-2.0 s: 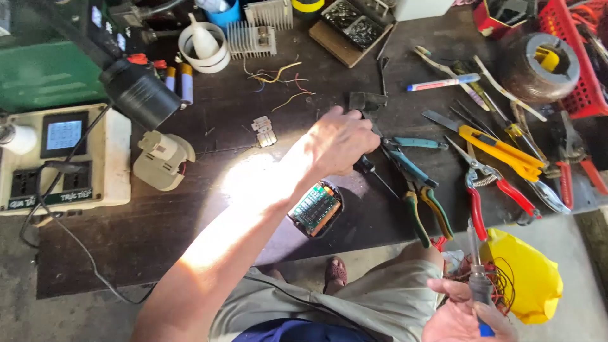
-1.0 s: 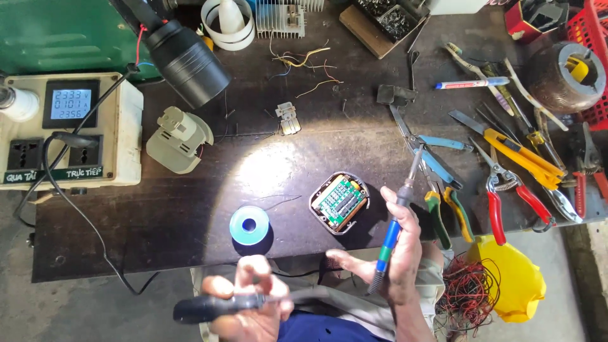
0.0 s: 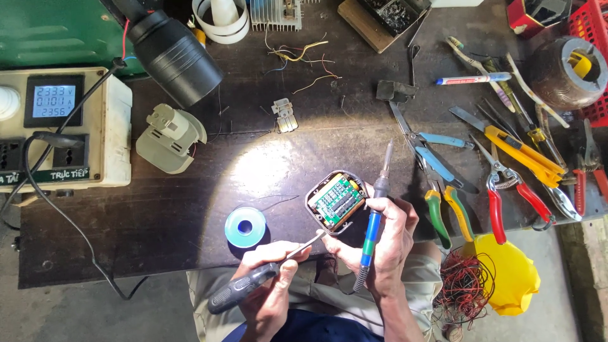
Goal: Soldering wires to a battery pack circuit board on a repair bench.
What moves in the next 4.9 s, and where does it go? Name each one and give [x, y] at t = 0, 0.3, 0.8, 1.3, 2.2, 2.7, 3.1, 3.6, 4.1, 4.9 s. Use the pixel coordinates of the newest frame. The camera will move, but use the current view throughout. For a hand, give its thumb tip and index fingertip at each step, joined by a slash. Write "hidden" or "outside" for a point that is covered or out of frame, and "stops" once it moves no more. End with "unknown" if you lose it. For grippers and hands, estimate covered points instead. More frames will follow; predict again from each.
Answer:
blue-handled soldering iron: [377, 207] [380, 206] [378, 203] [378, 204] [408, 286] [401, 285] [399, 271] [392, 276] [389, 281] [385, 289]
black-handled screwdriver: [261, 276] [255, 272] [262, 262] [263, 258] stops
left hand: [292, 265]/[283, 256] [289, 258]/[280, 251] [296, 248]/[284, 245] [298, 246]/[283, 244] [303, 246]/[289, 245] stops
right hand: [326, 237]/[375, 202] [323, 231]/[376, 204] [325, 239]/[376, 203] [323, 236]/[375, 205] [414, 304]/[410, 277] [389, 280]/[381, 277] [400, 265]/[404, 275] [389, 274]/[390, 272] [390, 281]/[392, 266] [389, 293]/[377, 285]

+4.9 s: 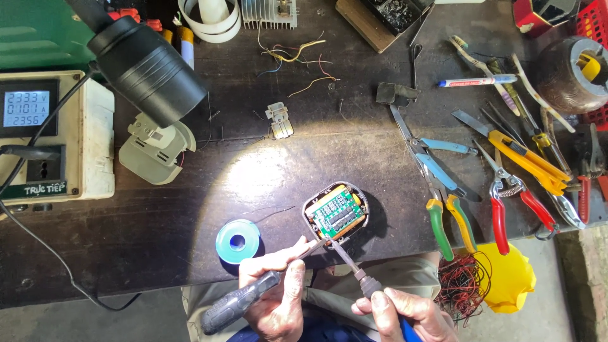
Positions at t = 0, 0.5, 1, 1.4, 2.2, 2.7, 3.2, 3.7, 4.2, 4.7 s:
black-handled screwdriver: [259, 285] [188, 224] [246, 157] [272, 197] stops
blue spool of solder wire: [237, 242] [237, 242] [237, 242] [242, 243] [254, 248] [266, 248] [266, 244] [276, 247] stops
left hand: [297, 266]/[284, 265] [222, 236]/[213, 222] [237, 171]/[225, 166] [254, 232]/[243, 207] [286, 237]/[288, 229] [307, 243]/[303, 244] [307, 236]/[313, 232] [309, 235]/[307, 241] stops
right hand: [389, 308]/[376, 299] [379, 291]/[380, 296] stops

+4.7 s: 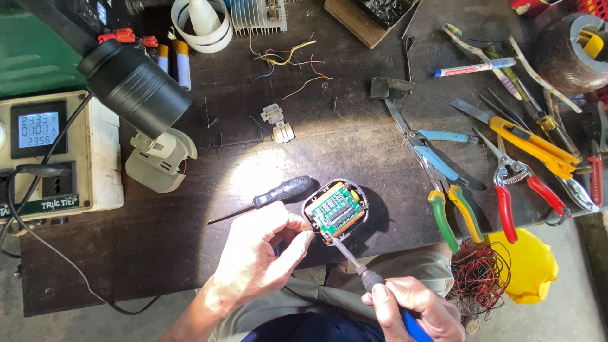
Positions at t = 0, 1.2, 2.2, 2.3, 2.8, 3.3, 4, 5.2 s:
black-handled screwdriver: [268, 199] [268, 199] [268, 199] [268, 199] [268, 199] [265, 184] [244, 293] [285, 296]
blue spool of solder wire: [276, 250] hidden hidden hidden [214, 234] [189, 241] stops
left hand: [310, 234]/[307, 242] [312, 237]/[311, 240] [317, 235]/[316, 231] [315, 235]/[316, 231] [243, 214]/[229, 190] [257, 200]/[262, 175] [283, 277]/[284, 272] [320, 271]/[310, 267]
right hand: [378, 286]/[380, 295] [379, 287]/[382, 296] [380, 286]/[381, 299] [381, 286]/[384, 301] [381, 287]/[381, 301] [381, 287]/[387, 304] stops

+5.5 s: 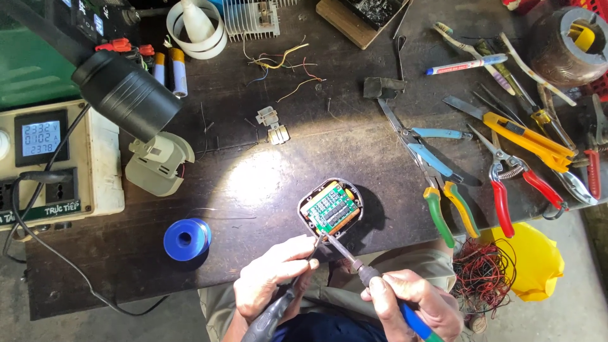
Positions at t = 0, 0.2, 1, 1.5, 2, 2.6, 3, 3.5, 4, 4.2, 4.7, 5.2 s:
black-handled screwdriver: [284, 297] [282, 293] [278, 286] stops
left hand: [312, 270]/[311, 265] [314, 262]/[309, 266] [310, 256]/[303, 259] [311, 255]/[305, 259] [311, 255]/[306, 258] [310, 253]/[304, 257] [309, 254]/[305, 259] [309, 253]/[301, 256] [314, 250]/[305, 258] [310, 255]/[302, 256] [313, 253]/[305, 258] [309, 256]/[303, 255]
right hand: [376, 279]/[383, 295] [376, 280]/[381, 294] [377, 280]/[380, 293] [385, 287]/[387, 296] [374, 283]/[380, 293] [377, 280]/[381, 289] [379, 281]/[381, 291] [383, 284]/[385, 293] [382, 282]/[384, 294] [381, 281]/[385, 290] [375, 281]/[382, 290] [373, 282]/[382, 290]

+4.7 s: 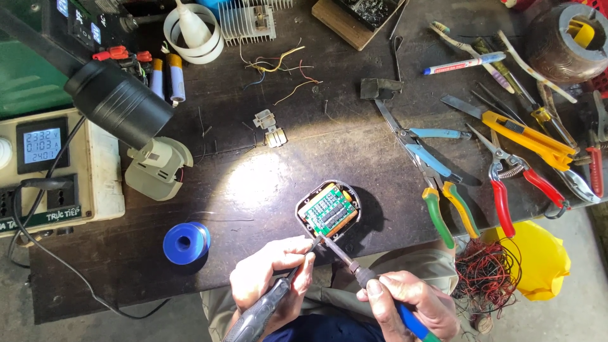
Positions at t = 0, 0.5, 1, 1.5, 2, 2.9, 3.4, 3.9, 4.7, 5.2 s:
blue-handled soldering iron: [381, 291] [380, 290] [381, 290] [384, 292] [385, 294] [385, 291] [406, 313] [430, 238] [382, 215] [379, 213]
right hand: [372, 283]/[378, 292] [370, 284]/[379, 292] [371, 282]/[378, 293] [374, 285]/[379, 296] [375, 284]/[381, 297] [376, 284]/[379, 296] [399, 307]/[388, 313] [427, 259]/[422, 234] [331, 226]/[376, 214] [328, 226]/[374, 214]

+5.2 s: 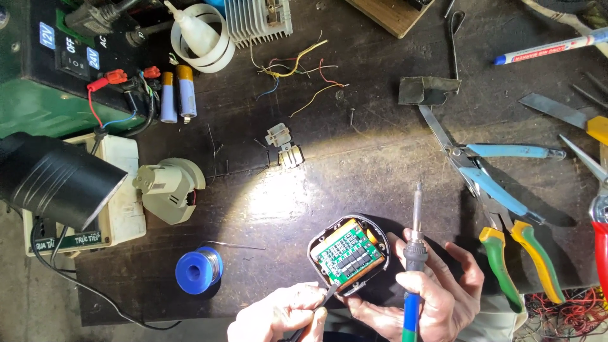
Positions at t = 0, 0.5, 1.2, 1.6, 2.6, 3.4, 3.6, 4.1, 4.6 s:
blue-handled soldering iron: [413, 277] [411, 278] [413, 279] [412, 279] [426, 294] [486, 317] [483, 320] [531, 333] [423, 298]
black-handled screwdriver: hidden [292, 338] outside outside [253, 308] [267, 222] stops
blue spool of solder wire: [198, 272] [198, 272] [198, 272] [198, 272] [198, 272] [208, 271] [210, 271] [194, 310] [298, 340]
open battery pack with green circuit board: [349, 254] [346, 256] [349, 257] [348, 257] [357, 258] [353, 261] [353, 261] [353, 261] [340, 276]
right hand: [345, 284]/[406, 279] [345, 283]/[405, 278] [344, 283]/[405, 275] [344, 281]/[405, 274] [352, 303]/[420, 290] [448, 333]/[470, 311] [447, 325]/[476, 315] [511, 336]/[493, 328] outside/[399, 293]

